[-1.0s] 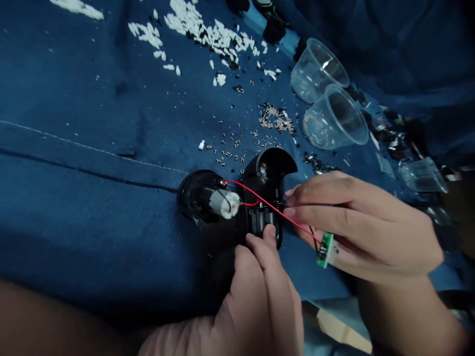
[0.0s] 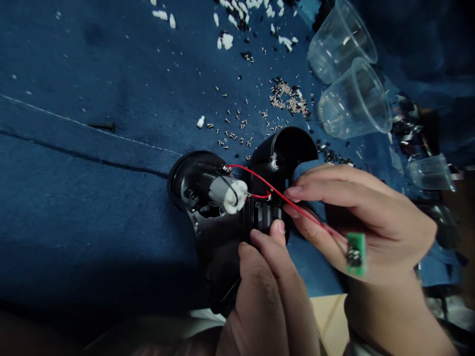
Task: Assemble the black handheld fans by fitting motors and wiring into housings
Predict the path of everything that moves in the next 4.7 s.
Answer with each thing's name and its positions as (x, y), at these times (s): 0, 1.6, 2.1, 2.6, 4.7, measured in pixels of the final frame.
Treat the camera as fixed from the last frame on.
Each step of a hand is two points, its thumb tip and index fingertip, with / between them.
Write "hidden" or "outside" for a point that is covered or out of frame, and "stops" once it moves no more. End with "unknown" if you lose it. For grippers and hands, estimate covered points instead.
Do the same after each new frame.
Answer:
black fan handle shell: (275, 188) hidden (274, 188) (277, 187) (286, 183)
small green circuit board with wires: (356, 254) (356, 266) (354, 276) (350, 274) (329, 261)
right hand: (289, 206)/(287, 198) (295, 214)/(292, 211) (296, 217)/(290, 214) (292, 216)/(286, 208) (324, 243)/(300, 235)

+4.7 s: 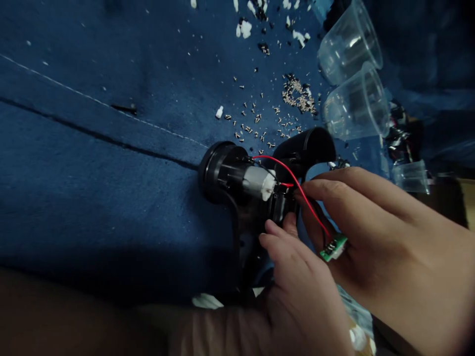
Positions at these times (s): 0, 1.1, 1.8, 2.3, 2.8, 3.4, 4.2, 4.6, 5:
black fan handle shell: (291, 178) (290, 177) (279, 179) (282, 178) (279, 181) (281, 182) (276, 183) stops
small green circuit board with wires: (334, 248) (347, 238) (340, 230) (347, 225) (356, 175) (344, 151) (343, 153) (339, 165) (342, 168)
left hand: (309, 287)/(309, 257) (281, 276)/(285, 242) (274, 277)/(294, 243) (255, 279)/(274, 247) (251, 278)/(270, 248) (225, 224)/(266, 221) (271, 269)/(288, 237) (277, 274)/(288, 236) (277, 281)/(287, 237)
right hand: (329, 233)/(308, 225) (322, 216)/(301, 201) (310, 203)/(303, 199) (312, 201)/(298, 201) (283, 194)/(290, 198) (293, 201)/(299, 188) (372, 149)/(349, 146) (338, 181)/(341, 168) (351, 175)/(327, 165)

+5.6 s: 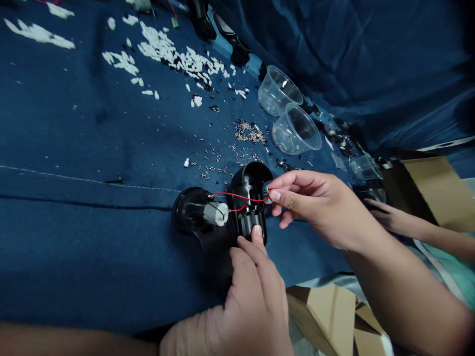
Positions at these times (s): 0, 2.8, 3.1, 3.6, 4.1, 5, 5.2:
small green circuit board with wires: (268, 194) (254, 198) (255, 197) (250, 199) (250, 200) (246, 199) (245, 200)
right hand: (265, 207)/(266, 192) (249, 216)/(257, 202) (250, 215)/(256, 203) (241, 218)/(258, 200) (251, 215)/(257, 204) (245, 214)/(247, 201) (243, 211)/(242, 199)

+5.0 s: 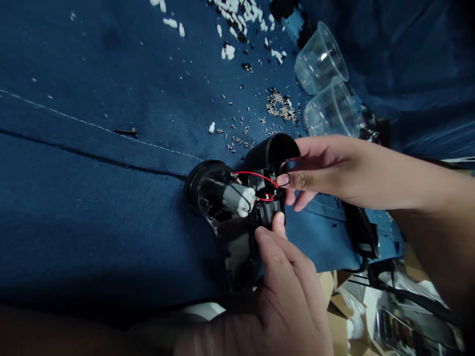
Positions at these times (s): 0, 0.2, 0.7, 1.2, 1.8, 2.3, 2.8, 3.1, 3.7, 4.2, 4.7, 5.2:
black fan handle shell: (267, 186) (268, 186) (267, 185) (268, 188) (261, 194) (290, 175) (333, 176) (331, 184) (317, 187) (310, 190) (309, 192) (320, 178)
left hand: (263, 271)/(280, 248) (261, 248)/(268, 226) (273, 265)/(279, 240) (273, 271)/(279, 241) (362, 109)/(320, 117) (308, 103)/(289, 118) (360, 130)/(366, 119) (331, 155)/(346, 135) (324, 159)/(337, 146) (314, 156)/(325, 163) (316, 157)/(332, 163) (400, 69)/(355, 90)
right hand: (275, 197)/(274, 184) (275, 193)/(269, 180) (269, 189)/(277, 180) (274, 189)/(273, 178) (270, 176)/(257, 168) (323, 145)/(283, 146) (410, 135)/(274, 163) (415, 144)/(290, 167) (363, 148)/(286, 173) (352, 151)/(279, 174) (351, 151)/(269, 168) (384, 149)/(285, 163)

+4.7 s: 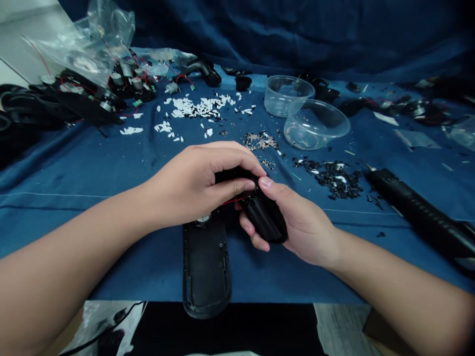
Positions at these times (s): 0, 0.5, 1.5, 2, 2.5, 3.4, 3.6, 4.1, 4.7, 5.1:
black fan handle shell: (258, 205) (254, 194) (248, 208) (246, 209) (267, 190) (290, 167) (312, 166) (332, 167) (322, 174) (336, 169)
black fan front housing with motor: (206, 259) (206, 259) (209, 253) (187, 255) (212, 214) (265, 159) (264, 160) (251, 165) (262, 173) (271, 171)
left hand: (251, 180)/(268, 180) (233, 140)/(248, 140) (214, 262)/(199, 207) (202, 233)/(186, 193) (224, 184)/(190, 124) (253, 159)/(245, 117) (253, 166)/(249, 117) (255, 179)/(266, 134) (266, 184)/(275, 138) (270, 185)/(272, 147)
right hand: (252, 175)/(237, 194) (261, 169)/(242, 189) (248, 199)/(233, 188) (246, 211)/(233, 187) (274, 212)/(251, 162) (305, 161)/(279, 136) (338, 147)/(289, 133) (365, 148)/(312, 134) (335, 197)/(330, 122) (369, 168)/(320, 130)

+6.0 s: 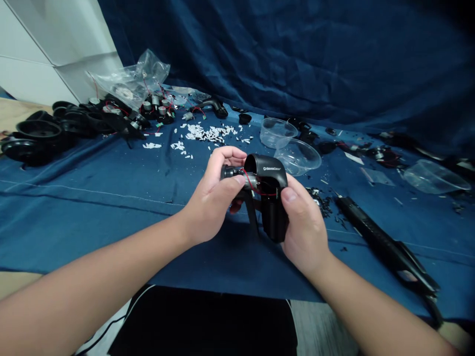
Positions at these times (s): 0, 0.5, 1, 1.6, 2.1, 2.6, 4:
black fan handle shell: (272, 192) (287, 190) (288, 188) (265, 195) (253, 202) (248, 205) (263, 197)
black fan front housing with motor: (243, 191) (243, 193) (246, 201) (241, 195) (234, 205) (227, 200) (245, 189)
left hand: (249, 175)/(243, 162) (246, 176)/(245, 166) (255, 175)/(253, 170) (242, 161)/(240, 168) (228, 150)/(246, 174) (210, 161)/(244, 178) (227, 148)/(260, 169)
right hand: (280, 188)/(262, 171) (297, 190)/(277, 172) (301, 186)/(279, 169) (274, 199)/(265, 174) (257, 208)/(251, 173) (254, 213)/(250, 174) (253, 198)/(243, 184)

